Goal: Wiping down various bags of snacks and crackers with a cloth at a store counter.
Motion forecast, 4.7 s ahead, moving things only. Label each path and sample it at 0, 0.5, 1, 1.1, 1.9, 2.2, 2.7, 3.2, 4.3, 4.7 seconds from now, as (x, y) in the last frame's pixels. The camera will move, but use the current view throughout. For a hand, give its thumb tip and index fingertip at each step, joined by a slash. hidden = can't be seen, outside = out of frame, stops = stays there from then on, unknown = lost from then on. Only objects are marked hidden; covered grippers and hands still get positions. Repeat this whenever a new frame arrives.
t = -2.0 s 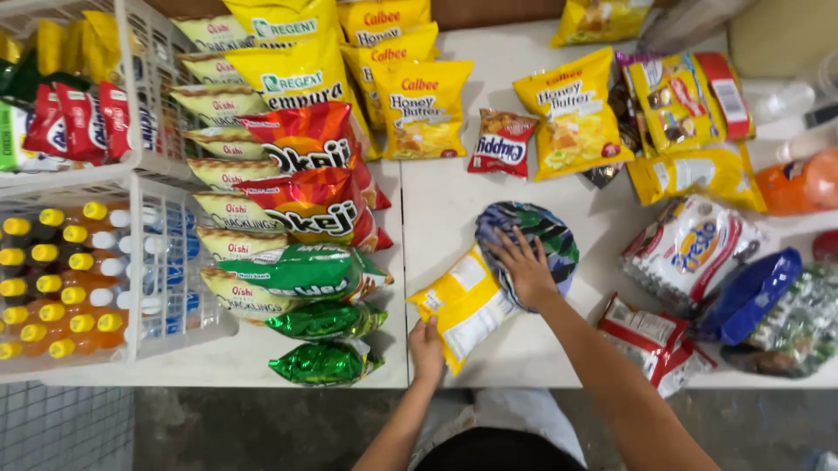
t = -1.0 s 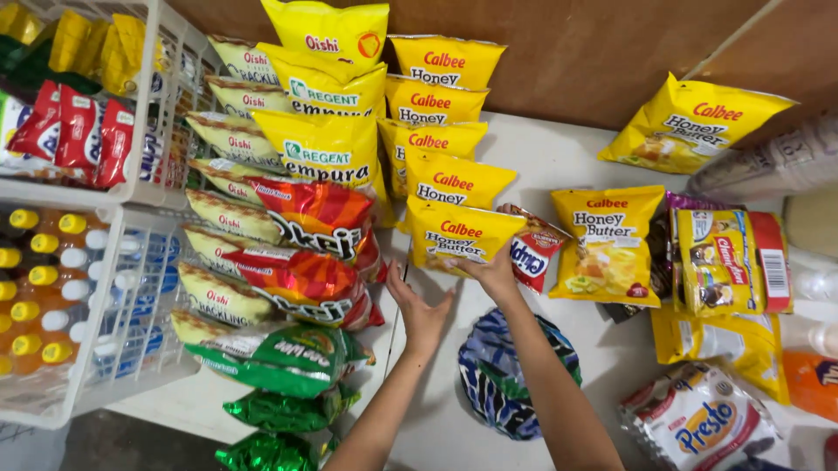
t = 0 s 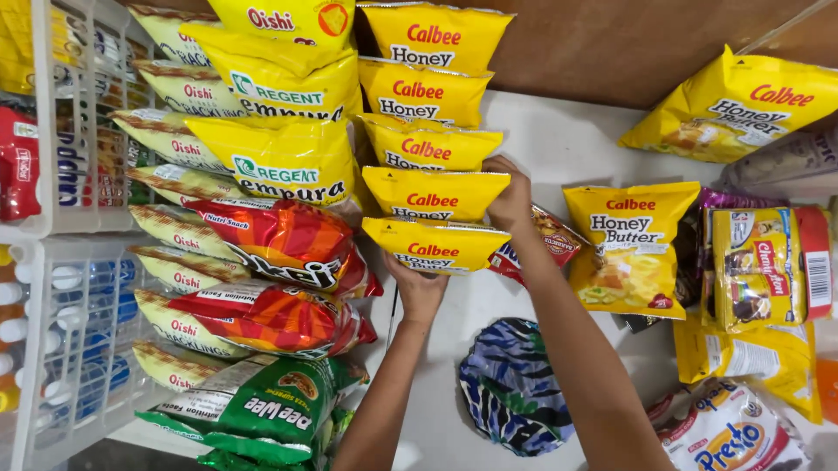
blue and green patterned cloth: (517, 387) (517, 387) (517, 387) (528, 376) (531, 400) (531, 400) (537, 386) (466, 446) (488, 360) (511, 397)
yellow Calbee Honey Butter bag: (630, 249) (630, 249) (630, 249) (630, 249) (638, 251) (706, 397) (420, 440) (437, 413) (441, 421) (451, 399)
left hand: (457, 264)/(390, 242) (455, 265)/(387, 243) (457, 284)/(381, 252) (474, 293)/(393, 275) (489, 302)/(413, 287) (492, 424)/(466, 389) (390, 443)/(382, 425) (418, 417)/(430, 416) (434, 425)/(440, 444) (439, 422)/(434, 428)
right hand: (471, 183)/(471, 171) (475, 131)/(474, 124) (524, 332)/(524, 321) (475, 398)/(491, 353) (629, 307)/(625, 307) (726, 417)/(713, 424) (500, 427)/(491, 387) outside/(462, 462) (470, 374)/(455, 354) (510, 421)/(503, 400)

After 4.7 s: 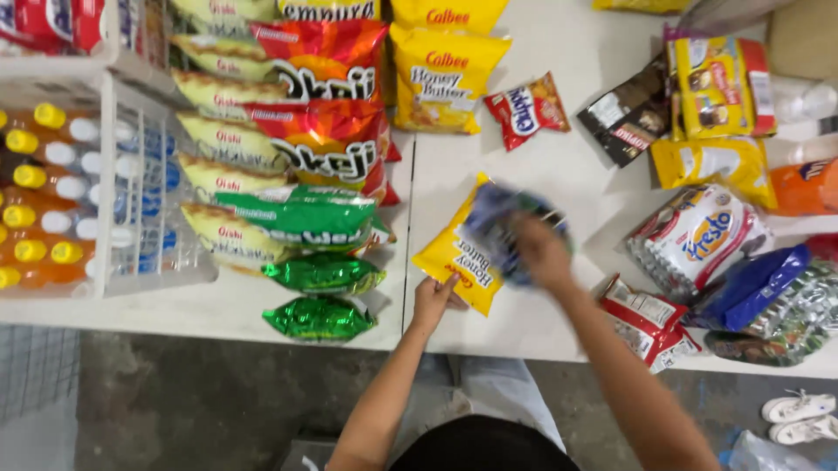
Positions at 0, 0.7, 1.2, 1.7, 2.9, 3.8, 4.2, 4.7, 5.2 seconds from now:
blue and green patterned cloth: (519, 233) (501, 235) (511, 212) (464, 268) (464, 234) (658, 254) (490, 217) (470, 204) (515, 206)
yellow Calbee Honey Butter bag: (466, 249) (454, 257) (469, 255) (497, 215) (489, 197) (483, 234) (460, 268) (455, 263) (466, 265)
left hand: (457, 275)/(453, 285) (459, 283)/(456, 303) (466, 278)/(458, 300) (444, 279)/(446, 286) (452, 265)/(458, 288) (452, 308)/(449, 275) (443, 262)/(439, 263) (432, 264)/(433, 267) (427, 279)/(423, 279)
right hand: (521, 240)/(513, 228) (486, 244)/(474, 223) (502, 199)/(495, 184) (443, 279)/(431, 262) (439, 249)/(432, 231) (666, 261)/(660, 252) (456, 234)/(465, 196) (438, 229)/(435, 202) (520, 211)/(515, 196)

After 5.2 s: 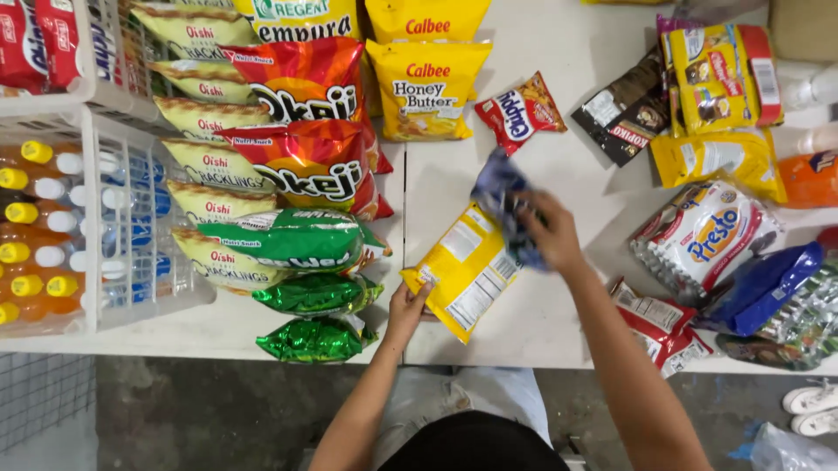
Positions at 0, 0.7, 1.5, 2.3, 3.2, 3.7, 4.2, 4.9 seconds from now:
blue and green patterned cloth: (513, 209) (501, 228) (497, 244) (515, 248) (558, 241) (572, 241) stops
yellow Calbee Honey Butter bag: (467, 268) (458, 285) (456, 292) (459, 281) (466, 275) (486, 207) (436, 127) (427, 131)
yellow Calbee Honey Butter bag: (717, 160) (717, 160) (717, 160) (717, 160) (717, 160) (717, 160) (717, 160) (742, 155)
left hand: (429, 284)/(426, 284) (418, 284)/(424, 292) (441, 300)/(442, 318) (443, 297)/(443, 322) (438, 293)/(445, 308) (475, 193)/(491, 210) (442, 242)/(447, 232) (478, 267)/(486, 257)
right hand: (519, 214)/(513, 198) (467, 219)/(464, 212) (478, 233)/(471, 216) (496, 236)/(488, 218) (533, 241)/(521, 217) (499, 244)/(510, 193) (451, 153)/(472, 125) (712, 166)/(713, 158)

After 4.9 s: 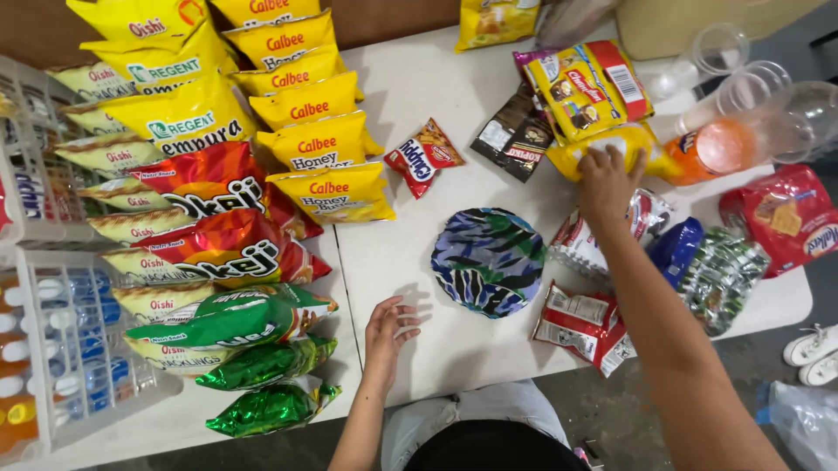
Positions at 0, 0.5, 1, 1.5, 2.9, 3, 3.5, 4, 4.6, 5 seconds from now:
blue and green patterned cloth: (487, 260) (487, 260) (480, 266) (465, 257) (404, 300) (419, 281) (395, 335) (401, 322) (439, 270) (503, 246)
yellow Calbee Honey Butter bag: (610, 153) (498, 256) (398, 315) (397, 307) (381, 344) (389, 329) (407, 294) (370, 312) (399, 318) (403, 297)
left hand: (394, 309)/(402, 297) (442, 322)/(427, 284) (364, 342)/(356, 334) (359, 348)/(358, 340) (362, 347)/(369, 361) (365, 347)/(372, 356) (352, 350)/(365, 358) (363, 355)/(364, 366) (356, 352)/(370, 357) (383, 317)/(367, 317)
right hand: (583, 169)/(583, 162) (564, 259)/(564, 249) (466, 285)/(468, 285) (467, 293)/(459, 275) (363, 318)/(348, 303) (383, 293)/(367, 277) (374, 369)/(346, 360) (365, 360)/(341, 346) (399, 269)/(384, 264) (521, 220)/(512, 218)

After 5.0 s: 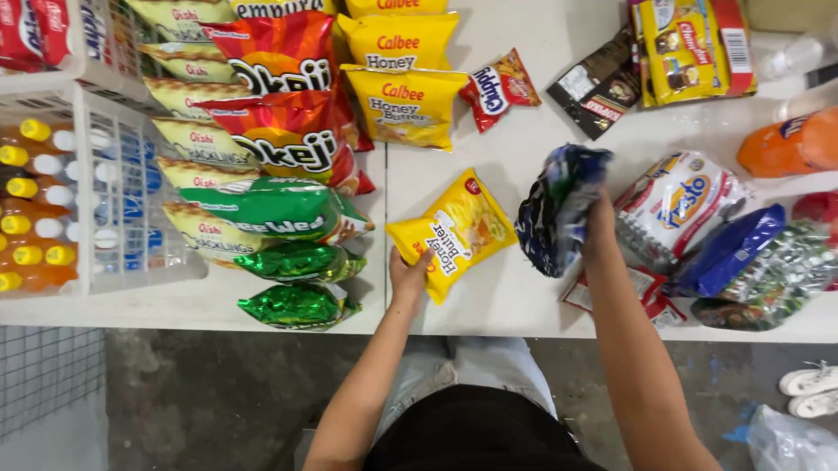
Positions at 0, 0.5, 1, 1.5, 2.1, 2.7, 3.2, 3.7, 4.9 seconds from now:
blue and green patterned cloth: (560, 209) (633, 204) (487, 234) (514, 184) (468, 224) (550, 203) (457, 262) (441, 230) (510, 267)
yellow Calbee Honey Butter bag: (453, 235) (480, 234) (481, 227) (471, 236) (470, 230) (427, 322) (375, 320) (397, 361) (413, 213)
left hand: (433, 249)/(415, 246) (459, 294)/(475, 274) (450, 264)/(453, 266) (448, 263)/(449, 280) (445, 261)/(454, 279) (402, 339)/(406, 340) (369, 345)/(374, 346) (384, 373)/(396, 390) (404, 206)/(409, 232)
right hand: (593, 182)/(581, 180) (613, 206)/(608, 190) (459, 260)/(452, 225) (513, 193)/(501, 166) (451, 238)/(436, 215) (524, 199)/(548, 169) (436, 285)/(421, 251) (423, 250)/(409, 217) (497, 295)/(472, 278)

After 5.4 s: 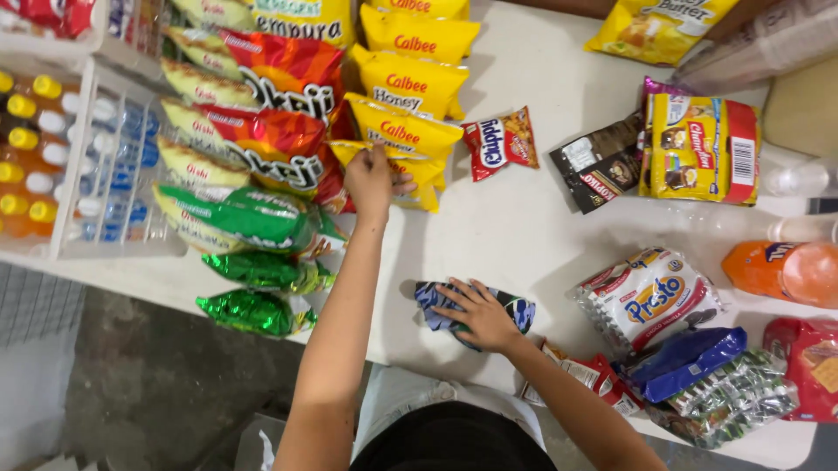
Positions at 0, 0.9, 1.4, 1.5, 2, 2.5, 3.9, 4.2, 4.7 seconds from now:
blue and green patterned cloth: (474, 311) (501, 261) (498, 256) (498, 256) (483, 264) (456, 272) (421, 329) (466, 287) (423, 314)
yellow Calbee Honey Butter bag: (659, 26) (645, 26) (426, 321) (394, 339) (376, 351) (357, 342) (435, 311) (419, 327) (429, 307)
left hand: (376, 144)/(383, 165) (497, 268)/(495, 234) (399, 341)/(408, 340) (368, 357)/(380, 355) (354, 356)/(364, 353) (346, 354)/(355, 347) (396, 332)/(405, 331) (393, 337)/(394, 349) (396, 331)/(393, 344)
right hand: (451, 334)/(432, 309) (661, 37)/(680, 22) (438, 372)/(438, 364) (470, 295)/(468, 278) (483, 271)/(487, 269) (440, 294)/(453, 275) (395, 340)/(390, 317) (456, 278)/(457, 268) (398, 327)/(401, 309)

